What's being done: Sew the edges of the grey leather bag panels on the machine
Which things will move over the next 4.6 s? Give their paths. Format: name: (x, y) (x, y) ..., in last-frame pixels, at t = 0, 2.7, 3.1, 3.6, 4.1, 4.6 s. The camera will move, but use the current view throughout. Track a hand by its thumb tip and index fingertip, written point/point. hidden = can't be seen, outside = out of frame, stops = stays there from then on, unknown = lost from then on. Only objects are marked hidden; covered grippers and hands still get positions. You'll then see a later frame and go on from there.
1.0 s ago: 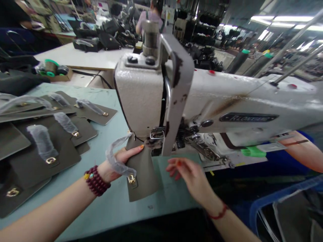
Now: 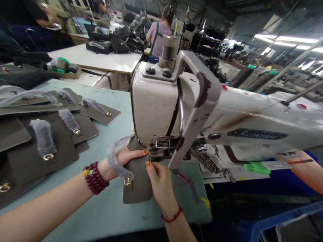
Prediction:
grey leather bag panel with wrapped handle: (137, 169) (142, 163) (144, 166) (141, 165) (131, 166) (130, 169)
left hand: (149, 152)/(152, 149) (150, 152)/(151, 142) (151, 155)/(155, 149) (147, 159)/(146, 153) (125, 167)/(130, 160) (145, 176)/(145, 188)
right hand: (148, 162)/(152, 177) (158, 159)/(156, 166) (156, 161)/(153, 165) (152, 160)/(149, 167) (151, 169)/(147, 182) (150, 175)/(149, 190)

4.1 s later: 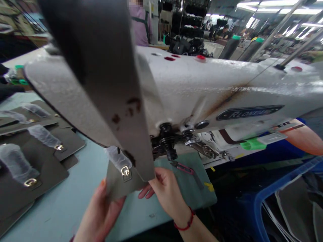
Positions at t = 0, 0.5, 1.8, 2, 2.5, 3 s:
grey leather bag panel with wrapped handle: (124, 171) (124, 174) (123, 159) (123, 157) (121, 156) (115, 165)
left hand: (116, 174)/(123, 164) (142, 177)/(146, 189) unknown
right hand: (145, 170)/(145, 183) (145, 177)/(148, 191) (143, 158)/(139, 168) (145, 160)/(142, 169) (145, 169)/(143, 179) (153, 170)/(155, 184)

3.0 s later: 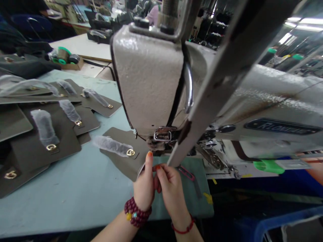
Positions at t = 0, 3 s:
left hand: (155, 167)/(152, 161) (146, 149)/(152, 153)
right hand: (158, 166)/(157, 180) (154, 153)/(146, 162)

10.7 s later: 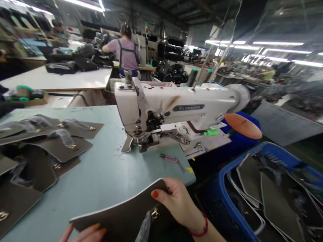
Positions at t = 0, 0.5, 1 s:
grey leather bag panel with wrapped handle: (126, 218) (136, 209) (151, 208)
right hand: (152, 191)/(155, 201) (167, 180)/(167, 179) (177, 176)/(175, 175)

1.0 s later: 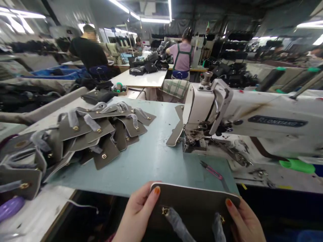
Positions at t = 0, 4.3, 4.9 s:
grey leather bag panel with wrapped handle: (194, 216) (177, 225) (181, 230)
right hand: (227, 199)/(221, 196) (195, 207)/(185, 206) (188, 202)/(179, 200)

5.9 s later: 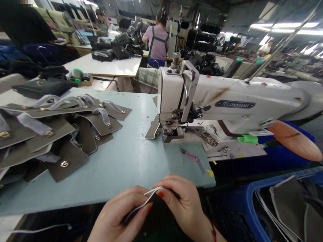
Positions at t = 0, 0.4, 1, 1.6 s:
grey leather bag panel with wrapped handle: (154, 218) (155, 219) (156, 214) (129, 162)
left hand: (148, 204)/(152, 211) (152, 199)/(152, 186) (154, 188)/(153, 201) (134, 189)/(143, 179)
right hand: (157, 190)/(152, 193) (166, 183)/(164, 195) (156, 178)/(159, 193) (160, 170)/(151, 177)

